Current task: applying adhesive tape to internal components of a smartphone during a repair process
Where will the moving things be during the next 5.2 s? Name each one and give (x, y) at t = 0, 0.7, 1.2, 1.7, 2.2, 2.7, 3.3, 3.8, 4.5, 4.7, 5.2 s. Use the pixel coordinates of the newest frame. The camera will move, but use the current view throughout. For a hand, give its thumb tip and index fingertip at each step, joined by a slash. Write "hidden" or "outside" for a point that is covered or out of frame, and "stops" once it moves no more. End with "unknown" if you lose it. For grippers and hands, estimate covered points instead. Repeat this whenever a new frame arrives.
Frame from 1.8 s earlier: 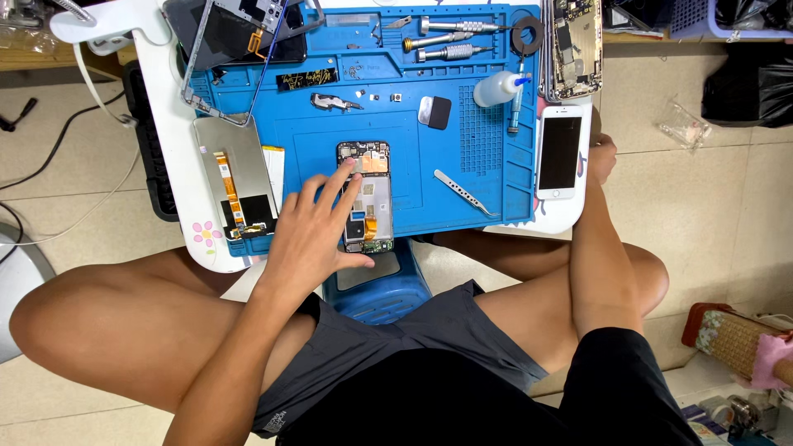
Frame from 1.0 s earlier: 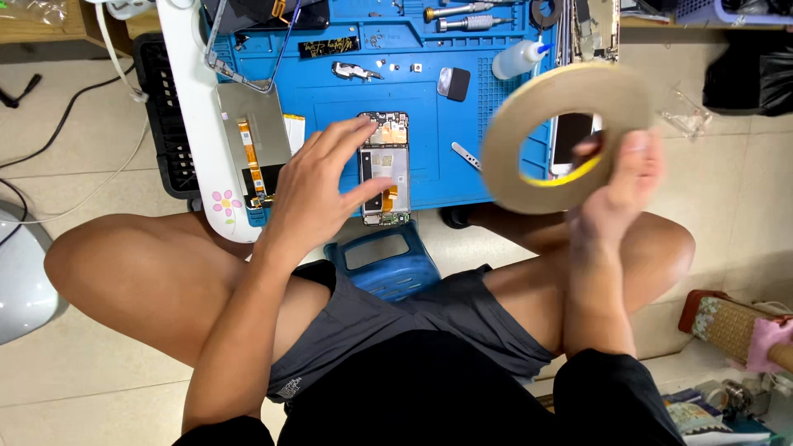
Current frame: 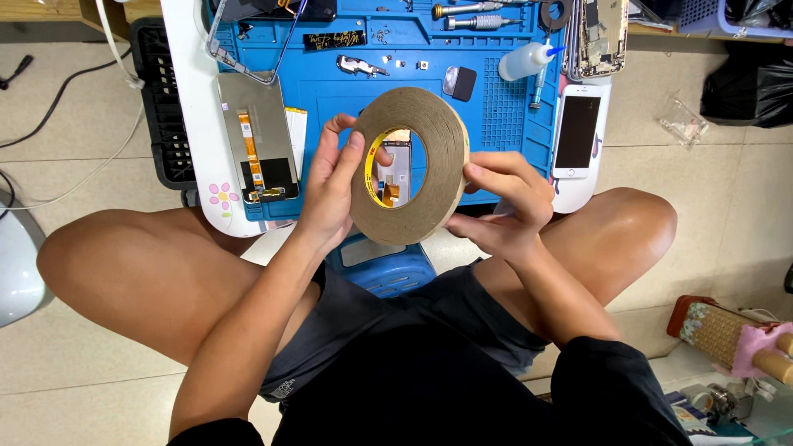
brown adhesive tape roll: (408, 166) (450, 145) (436, 171) (434, 172) (435, 179) (435, 178) (450, 171) (465, 166) (511, 98) (484, 114) (482, 186)
left hand: (358, 140)/(356, 120) (379, 154)/(372, 115) (384, 188)/(380, 196) (389, 196)/(371, 183) (400, 184)/(358, 199) (394, 180)/(361, 196) (383, 169)/(389, 168) (381, 170)/(383, 175) (349, 185)/(346, 186) (333, 178)/(324, 177) (483, 88)/(491, 67)
right hand: (425, 218)/(464, 171) (486, 173)/(477, 171) (455, 158)/(482, 134) (466, 164)/(476, 137) (473, 163)/(471, 136) (473, 162)/(472, 131) (484, 145)/(471, 119) (495, 138)/(485, 110) (553, 99)/(540, 92) (522, 112)/(506, 107) (491, 188)/(465, 188)

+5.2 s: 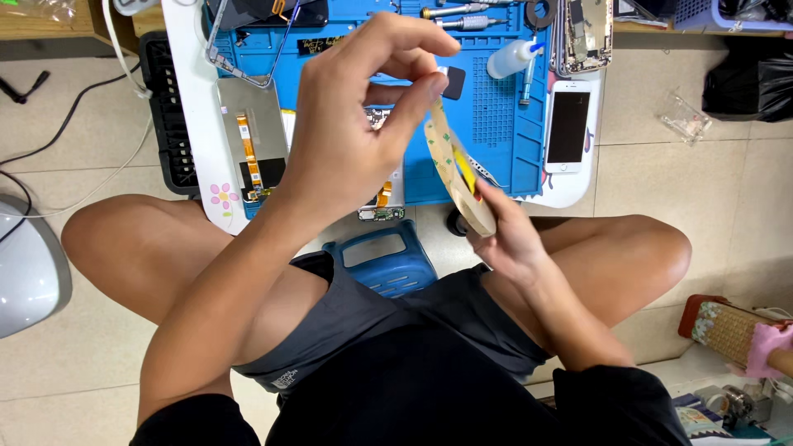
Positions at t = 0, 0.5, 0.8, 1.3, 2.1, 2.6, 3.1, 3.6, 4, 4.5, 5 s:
brown adhesive tape roll: (462, 177) (448, 189) (440, 186) (431, 192) (430, 188) (431, 187) (432, 183) (432, 180) (434, 178) (435, 178) (434, 185)
left hand: (444, 76)/(448, 55) (463, 46)/(460, 28) (424, 59)/(425, 64) (460, 176)/(413, 122) (458, 172)/(450, 108) (461, 173)/(455, 100) (466, 173)/(470, 114) (462, 181)/(464, 112) (462, 180)/(462, 102) (465, 180)/(464, 98) (467, 186)/(469, 102)
right hand: (478, 183)/(453, 184) (440, 214)/(427, 217) (439, 210)/(421, 217) (435, 212)/(417, 221) (452, 219)/(418, 226) (643, 154)/(632, 142) (587, 128)/(583, 124) (572, 155)/(568, 152) (588, 129)/(585, 128) (597, 135)/(595, 134) (756, 73)/(746, 57)

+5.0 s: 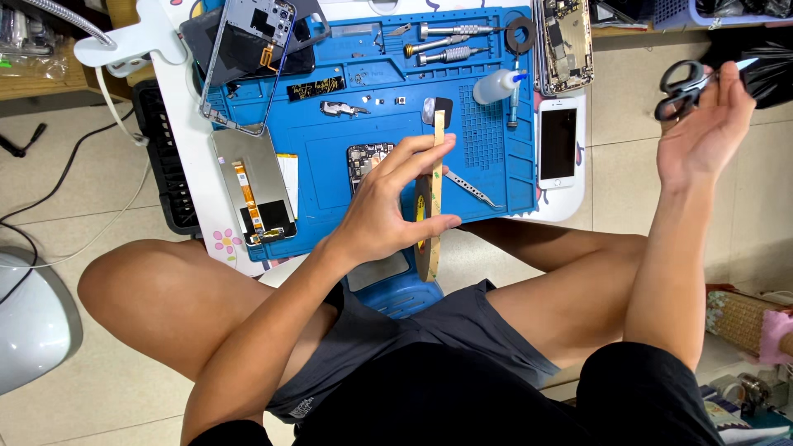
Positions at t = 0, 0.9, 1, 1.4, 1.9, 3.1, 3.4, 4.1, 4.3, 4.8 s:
black-handled scissors: (700, 83) (645, 250) (646, 256) (645, 204) (536, 154) (519, 158) (516, 158) (519, 208) (496, 232) (487, 234)
left hand: (460, 221)/(455, 142) (452, 222)/(446, 148) (451, 221)/(446, 146) (458, 224)/(455, 151) (452, 227)/(451, 153) (453, 232)/(458, 169) (453, 233)/(458, 170) (456, 232)/(460, 171) (460, 229)/(464, 173) (455, 220)/(459, 202)
right hand: (735, 83)/(723, 67) (628, 278)/(645, 272) (628, 278)/(636, 278) (617, 237)/(626, 221) (544, 173)/(538, 165) (539, 170)/(535, 167) (535, 173)/(535, 171) (553, 251)/(508, 233) (548, 261)/(484, 265) (535, 249)/(485, 270)

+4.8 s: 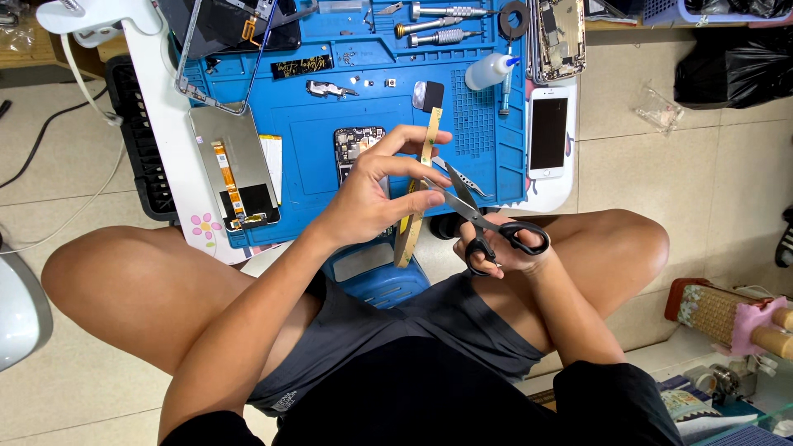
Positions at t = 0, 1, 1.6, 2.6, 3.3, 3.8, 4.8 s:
black-handled scissors: (478, 221) (564, 160) (502, 148) (507, 143) (556, 183) (525, 192) (511, 196)
left hand: (447, 202)/(451, 184) (448, 189)/(448, 157) (457, 217)/(451, 153) (460, 214)/(455, 138) (459, 216)/(443, 121) (464, 231)/(455, 128) (465, 234)/(457, 129)
right hand: (526, 235)/(474, 258) (513, 216)/(514, 184) (447, 211)/(464, 182) (501, 162)/(519, 161) (552, 228)/(552, 198) (533, 224)/(559, 195) (524, 222)/(550, 201)

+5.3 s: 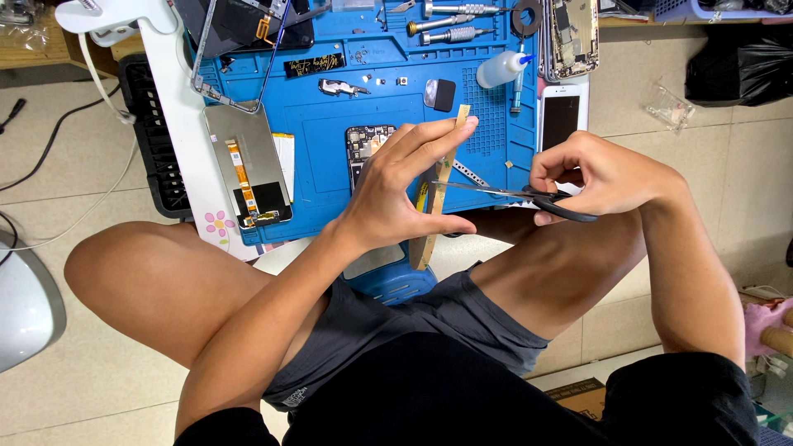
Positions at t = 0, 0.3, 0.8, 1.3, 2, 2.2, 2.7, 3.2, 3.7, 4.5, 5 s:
brown adhesive tape roll: (426, 217) (426, 216) (425, 213) (421, 222) (738, 91) (611, 119) hidden hidden hidden hidden hidden
black-handled scissors: (520, 195) (515, 194) (574, 141) (485, 161) (761, 156) (650, 147) (592, 125) hidden hidden hidden hidden
long strip of tan tape: hidden (450, 129) (433, 103) (435, 113) (380, 107) (381, 116) (379, 109) (379, 114) (377, 119) (426, 156) (404, 171)
left hand: (479, 231)/(470, 128) (480, 232)/(464, 116) (474, 219)/(452, 108) (457, 214)/(453, 140) (412, 153)/(392, 114) (404, 148)/(393, 111) (398, 134)/(396, 101) (402, 143)/(397, 107) (399, 150)/(394, 115) (395, 221)/(421, 141) (407, 234)/(410, 166)
right hand: (534, 221)/(560, 199) (530, 221)/(556, 200) (538, 178)/(554, 173) (444, 189)/(462, 164) (745, 134)/(738, 131) (623, 130)/(625, 154) (581, 126)/(570, 140) (590, 140)/(582, 146) (610, 144)/(604, 142) (420, 174)/(420, 130) (409, 194)/(412, 189)

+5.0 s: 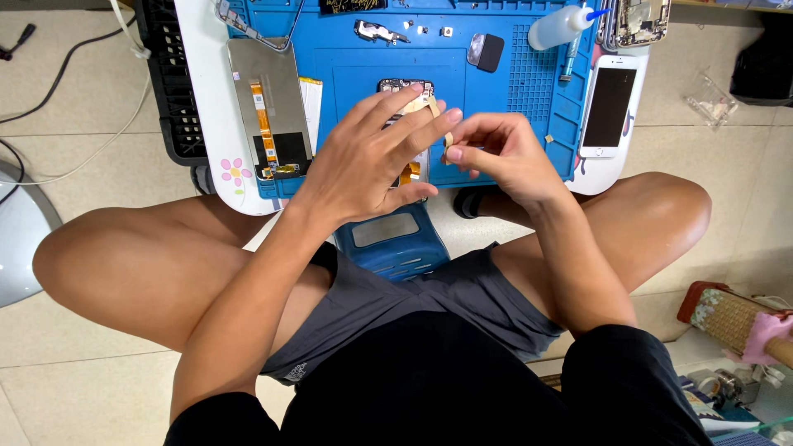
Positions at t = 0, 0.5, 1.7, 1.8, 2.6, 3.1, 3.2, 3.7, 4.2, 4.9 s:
long strip of tan tape: (445, 125) (469, 114) (412, 159) (412, 160) (412, 169) (410, 168) (409, 168) (407, 169) (404, 170) (405, 160)
phone's short orange flex cable: (410, 172) (408, 172) (397, 208) stops
left hand: (441, 195)/(455, 117) (399, 170)/(405, 155) (393, 199)/(399, 200) (394, 201)/(399, 204) stops
right hand: (445, 152)/(448, 149) (454, 134)/(458, 135) (412, 174)/(413, 169) (412, 175)/(413, 168) (410, 180)/(414, 175) (407, 180)/(411, 174) (406, 179)/(412, 174) (408, 181)/(415, 176) (408, 181)/(412, 174) (404, 173)/(416, 166)

